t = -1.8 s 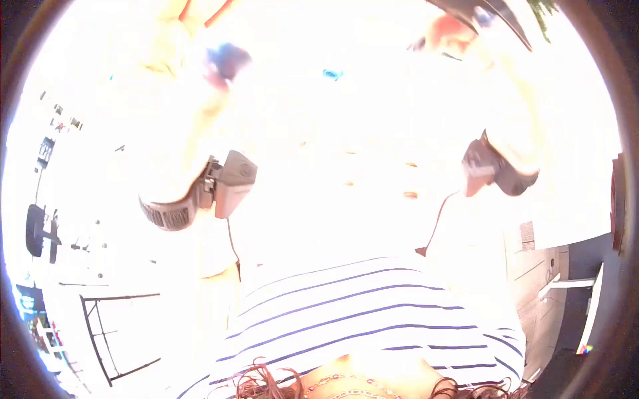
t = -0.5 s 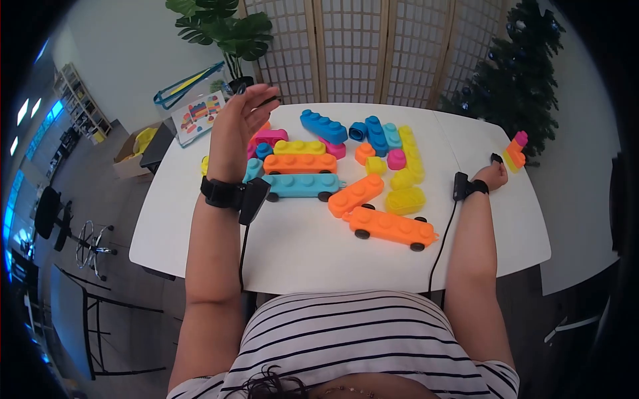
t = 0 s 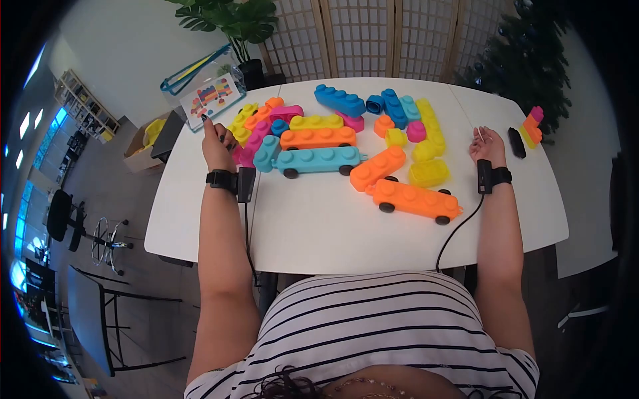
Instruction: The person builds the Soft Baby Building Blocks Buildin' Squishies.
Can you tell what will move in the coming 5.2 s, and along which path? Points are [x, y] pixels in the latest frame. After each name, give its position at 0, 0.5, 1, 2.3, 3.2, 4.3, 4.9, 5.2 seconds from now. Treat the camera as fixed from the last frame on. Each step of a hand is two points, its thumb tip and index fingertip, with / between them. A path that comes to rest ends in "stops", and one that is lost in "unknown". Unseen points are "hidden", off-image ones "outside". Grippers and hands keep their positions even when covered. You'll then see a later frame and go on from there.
yellow wheeled base block: [242, 122] [242, 122] [242, 122] [242, 122] [236, 134] [206, 113] [393, 243] [377, 264]
left hand: [206, 116]/[220, 136] [231, 122]/[239, 131] [218, 123]/[238, 130] [216, 127]/[226, 132] [224, 148]/[222, 142] [195, 137]/[200, 136] [341, 212]/[352, 200] [332, 227]/[343, 217]
right hand: [484, 125]/[479, 126] [476, 123]/[469, 124] [473, 122]/[466, 123] [472, 124]/[466, 127] [471, 127]/[465, 129] [435, 224]/[408, 215] [442, 241]/[411, 198] [426, 263]/[402, 229]

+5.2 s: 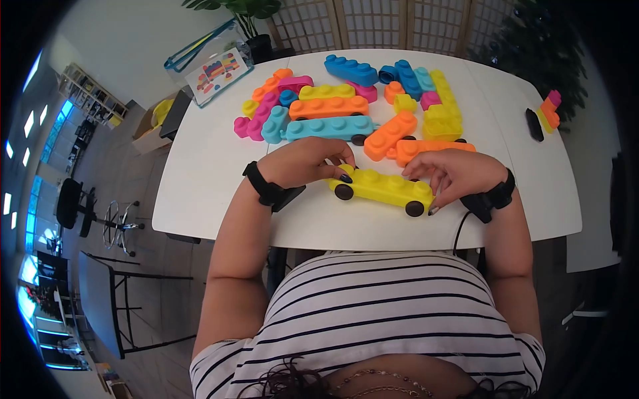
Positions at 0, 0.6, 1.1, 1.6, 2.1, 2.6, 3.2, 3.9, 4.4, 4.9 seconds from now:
yellow wheeled base block: [383, 190] [351, 183] [351, 183] [351, 183] [351, 183] [351, 183] [358, 189] [357, 187] [354, 193] [349, 193]
pink three-stud block: [262, 116] [262, 116] [256, 110] [365, 156] [359, 173] stops
pink single-stud block: [430, 100] [430, 100] [430, 100] [430, 100] [430, 100] [430, 100] [430, 100] [387, 81] [329, 168] [331, 182]
left hand: [339, 171]/[350, 162] [254, 124]/[246, 112] [238, 105]/[234, 103] [327, 135]/[342, 125] [324, 151]/[342, 142] [325, 156]/[337, 146] [322, 163]/[343, 132] [335, 174]/[349, 152] [343, 182]/[353, 153] [332, 193]/[349, 160]
right hand: [435, 210]/[410, 175] [418, 182]/[407, 165] [414, 167]/[407, 152] [413, 177]/[390, 135] [398, 194]/[379, 181] [392, 197]/[375, 185] [422, 154]/[408, 134] [409, 84]/[395, 62] [345, 156]/[336, 151] [347, 175]/[330, 169]

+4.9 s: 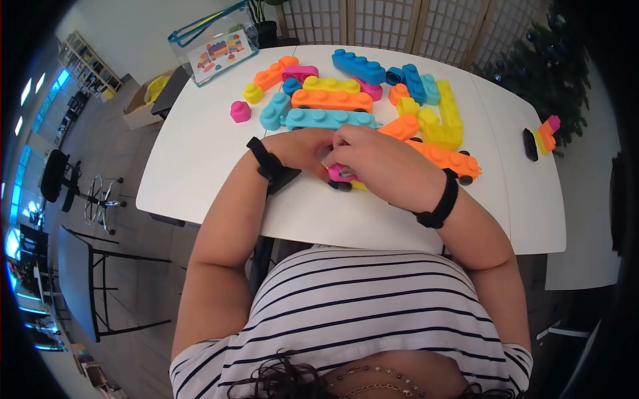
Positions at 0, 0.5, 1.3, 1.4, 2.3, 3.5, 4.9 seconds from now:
yellow wheeled base block: [357, 186] [357, 184] [348, 178] [348, 178] [348, 178] [343, 181] [349, 178]
pink three-stud block: [374, 170] [374, 170] [374, 170] [374, 170] [374, 170] [345, 166] [353, 168]
pink single-stud block: [340, 173] [337, 166] [316, 151] stops
light blue two-stud block: [274, 111] [274, 111] [279, 85] [307, 90] [378, 157] [366, 155] [364, 154]
yellow single-stud block: [254, 94] [254, 94] hidden hidden [257, 94] [256, 96] [320, 138]
left hand: [332, 184]/[352, 154] [326, 179]/[346, 150] [280, 90]/[268, 65] [300, 97]/[290, 54] [274, 90]/[268, 79] [257, 94]/[257, 83] [309, 134]/[324, 115]
right hand: [352, 168]/[336, 161] [350, 163]/[335, 153] [366, 155]/[344, 109] [370, 136]/[353, 86] [391, 172]/[371, 135] [371, 171]/[369, 136] [375, 171]/[372, 136]

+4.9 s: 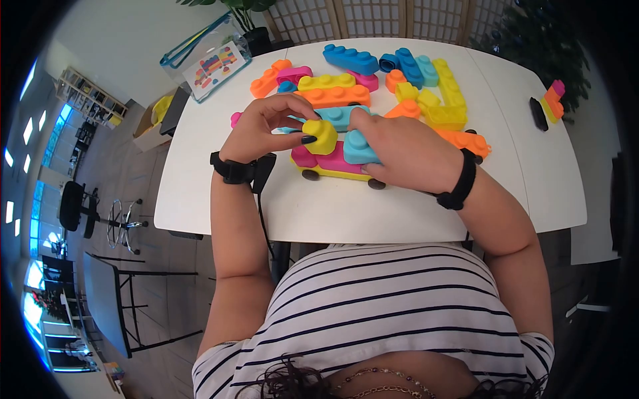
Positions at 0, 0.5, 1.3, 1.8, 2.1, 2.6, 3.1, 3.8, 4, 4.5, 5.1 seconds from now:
light blue two-stud block: [361, 148] [357, 148] [356, 151] [357, 152] [357, 152] [357, 153] [356, 154] [357, 155] [348, 158] stops
yellow single-stud block: [319, 137] [320, 150] [327, 143] [329, 149] [327, 148] [326, 149] [326, 150] [320, 153] [311, 151] stops
orange two-stud block: [265, 83] [265, 83] [265, 83] [265, 83] [265, 83] [268, 85] [268, 85] [255, 87] [304, 72] [365, 135] [360, 138]
left hand: [303, 135]/[314, 114] [307, 152]/[317, 129] [313, 145]/[321, 123] [318, 155]/[323, 137] [272, 84]/[268, 75] [274, 95]/[262, 79] [266, 89]/[259, 81] [252, 82]/[230, 80] [261, 78]/[252, 64] [331, 140]/[322, 127] [323, 134]/[317, 120]
right hand: [374, 163]/[366, 128] [363, 163]/[356, 127] [360, 169]/[357, 133] [362, 170]/[358, 136] [362, 167]/[358, 134] [362, 170]/[356, 135] [360, 171]/[354, 135] [357, 176]/[328, 108] [350, 168]/[343, 73] [361, 155]/[331, 98] [363, 147]/[331, 103]

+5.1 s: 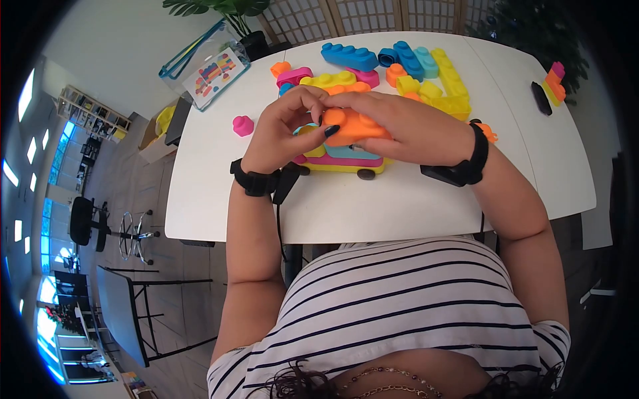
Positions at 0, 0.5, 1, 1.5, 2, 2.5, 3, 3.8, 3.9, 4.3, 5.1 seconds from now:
yellow wheeled base block: [337, 169] [337, 169] [337, 169] [338, 174] [338, 174] [317, 173] [297, 169] [250, 158] [248, 158] [235, 156] [194, 172]
pink three-stud block: [345, 162] [345, 162] [345, 162] [343, 167] [344, 167] [322, 165] [303, 159] [246, 151] [243, 151] [230, 148] [197, 165]
pink single-stud block: [300, 159] [300, 159] [300, 159] [298, 162] [299, 163] hidden hidden hidden hidden hidden [168, 168]
light blue two-stud block: [351, 153] [351, 153] [351, 153] [348, 157] [348, 158] [329, 156] [307, 149] [232, 147] [228, 147] [215, 147] [189, 159]
yellow single-stud block: [313, 146] [313, 146] [313, 146] [314, 151] [314, 153] [289, 151] [269, 148] hidden hidden hidden [167, 162]
orange two-stud block: [354, 128] [349, 127] [347, 130] [350, 138] [350, 138] [324, 136] [298, 131] [218, 135] [213, 136] [200, 137] [175, 150]
light blue wheeled base block: [326, 121] [326, 121] [326, 121] [326, 121] [326, 121] [326, 121] [326, 121] [326, 121] [326, 121] [260, 124] [328, 125]
left hand: [325, 131]/[318, 118] [323, 124]/[317, 111] [324, 124]/[319, 109] [330, 135]/[319, 121] [330, 140]/[317, 125] [308, 135]/[310, 107] [280, 130]/[289, 109] [210, 109]/[222, 109] [204, 105]/[217, 110] [178, 116]/[187, 121] [255, 98]/[236, 94]
right hand: [366, 141]/[330, 99] [362, 141]/[332, 98] [365, 145]/[338, 101] [376, 157]/[341, 109] [374, 158]/[340, 109] [363, 158]/[325, 106] [370, 161]/[339, 113] [353, 146]/[332, 121] [318, 151]/[298, 125] [303, 158]/[287, 130] [367, 126]/[358, 110]

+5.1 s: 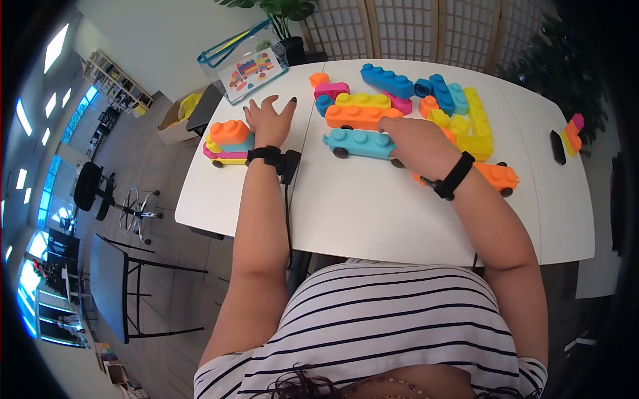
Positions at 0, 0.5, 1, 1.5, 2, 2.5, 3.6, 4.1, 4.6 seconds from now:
light blue wheeled base block: [363, 144] [368, 153] [371, 153] [373, 169] [374, 168] [374, 168] [368, 166] [362, 166] [363, 144]
orange four-stud block: [363, 118] [363, 118] [363, 118] [363, 118] [366, 122] [378, 135] [372, 147] [351, 148] [349, 129]
left hand: [293, 102]/[275, 95] [289, 118]/[289, 105] [272, 120]/[270, 111] [297, 115]/[293, 104] [334, 123]/[338, 109] [339, 139]/[337, 119] [341, 149]/[345, 130] [334, 160]/[344, 127] [338, 148]/[342, 112]
right hand: [397, 151]/[392, 134] [412, 149]/[397, 136] [408, 150]/[394, 136] [404, 157]/[391, 145] [405, 135]/[393, 123] [422, 120]/[407, 110] [409, 161]/[391, 130] [383, 165]/[377, 133] [383, 137]/[374, 113]

